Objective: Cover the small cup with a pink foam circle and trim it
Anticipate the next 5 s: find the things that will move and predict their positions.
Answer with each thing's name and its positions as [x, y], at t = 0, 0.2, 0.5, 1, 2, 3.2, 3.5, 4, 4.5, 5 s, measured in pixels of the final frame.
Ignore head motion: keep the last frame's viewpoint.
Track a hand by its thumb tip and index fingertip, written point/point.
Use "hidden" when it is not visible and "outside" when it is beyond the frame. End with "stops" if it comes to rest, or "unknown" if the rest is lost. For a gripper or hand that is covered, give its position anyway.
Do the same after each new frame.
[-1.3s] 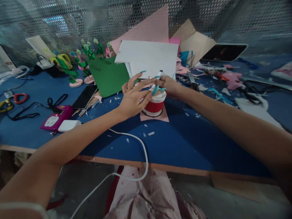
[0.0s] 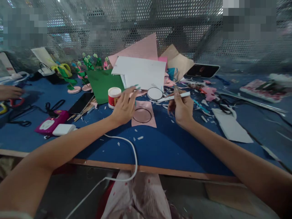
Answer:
white marker pen: [174, 97] [177, 94] [181, 93] [167, 96] [179, 102] [166, 103] [172, 105] [174, 109] [175, 101] [183, 99]
left hand: [134, 104]/[137, 91] [134, 107]/[134, 96] [130, 106]/[131, 98] [132, 101]/[133, 101] [138, 108]/[137, 104] [140, 109]/[144, 106] [139, 112]/[144, 109] [140, 115]/[145, 113] [146, 116]/[135, 92] [144, 123]/[140, 96]
right hand: [175, 90]/[169, 97] [173, 90]/[170, 96] [172, 92]/[169, 96] [166, 97]/[161, 101] [163, 104]/[156, 104] [158, 107]/[153, 111] [160, 111]/[155, 105] [161, 116]/[153, 111] [160, 104]/[155, 104] [155, 109]/[150, 105]

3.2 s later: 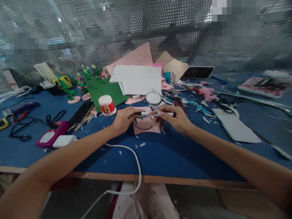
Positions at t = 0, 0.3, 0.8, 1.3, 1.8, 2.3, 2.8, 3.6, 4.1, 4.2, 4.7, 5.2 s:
small pink foam square: [146, 123] [146, 123] [146, 123] [145, 120] [145, 120] [141, 117] [135, 106] [135, 108] [135, 109] [137, 108] stops
white marker pen: [160, 114] [166, 115] [169, 118] [171, 108] [180, 104] [167, 108] stops
stack of white sheets: [137, 79] [137, 79] [137, 79] [137, 79] [137, 79] [137, 79] [137, 79] [137, 79] [139, 78] [141, 75] [142, 73] [144, 73]
green foam sheet: [103, 91] [103, 91] [103, 91] [103, 91] [103, 91] [103, 91] [103, 91] [103, 91] [103, 91] [103, 91] [108, 92] [109, 94]
tan paper sheet: [172, 65] [172, 65] [172, 65] [172, 65] [172, 65] [172, 65] [172, 65] [172, 65] [172, 65] [174, 60] [174, 59] [170, 58]
left hand: [140, 115]/[144, 112] [139, 118]/[144, 115] [139, 122]/[144, 119] [146, 122]/[134, 99] [145, 129]/[139, 102] [140, 118]/[138, 109] [134, 110]/[128, 101] [132, 111]/[129, 104] [132, 112]/[129, 103] [133, 112]/[131, 104] stops
right hand: [157, 112]/[153, 116] [160, 117]/[154, 110] [160, 121]/[153, 116] [159, 109]/[154, 109] [155, 113]/[150, 110] [160, 106]/[158, 102] [178, 101]/[185, 96] [159, 92]/[162, 91] [168, 83]/[169, 82] [175, 76]/[173, 76] [181, 72]/[179, 72] [181, 71]/[182, 72]

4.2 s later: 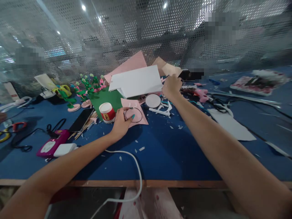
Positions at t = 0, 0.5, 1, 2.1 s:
blue-handled scissors: [176, 79] [178, 77] [174, 74] [156, 69]
stack of white sheets: [136, 82] [138, 79] [140, 79] [137, 91]
large pink foam sheet: [132, 63] [132, 63] [133, 61] [137, 69]
tan paper sheet: [166, 67] [166, 66] [162, 64] [173, 70]
right hand: [169, 81]/[168, 80] [175, 77]/[172, 77] [174, 76]/[176, 77] [158, 68]/[154, 70]

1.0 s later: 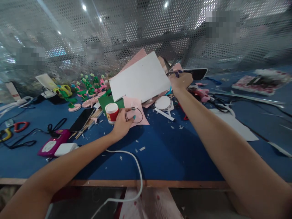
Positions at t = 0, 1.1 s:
blue-handled scissors: [175, 74] [157, 69]
stack of white sheets: [141, 79] [138, 91]
large pink foam sheet: [134, 61] [137, 69]
tan paper sheet: [163, 64] [174, 70]
right hand: [175, 76]/[177, 76] [158, 68]/[155, 69]

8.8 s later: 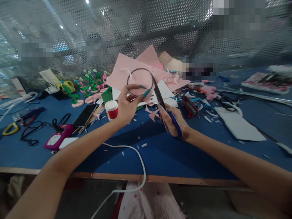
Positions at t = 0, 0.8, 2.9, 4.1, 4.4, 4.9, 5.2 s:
small pink foam square: [136, 78] [135, 79] [149, 79] [150, 79] [150, 78] [132, 95] [131, 95]
right hand: [158, 111]/[160, 118] [159, 111]/[160, 118] [161, 108]/[157, 112] unknown

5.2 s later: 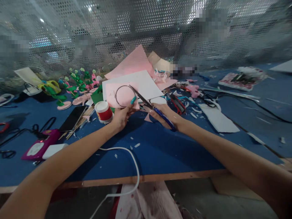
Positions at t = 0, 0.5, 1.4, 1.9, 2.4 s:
small pink foam square: [122, 95] [124, 95] [131, 90] [131, 89] hidden
left hand: [134, 102]/[132, 101] [134, 101]/[132, 98] [168, 141]/[219, 161] [149, 144]/[259, 170] [130, 98]/[145, 105]

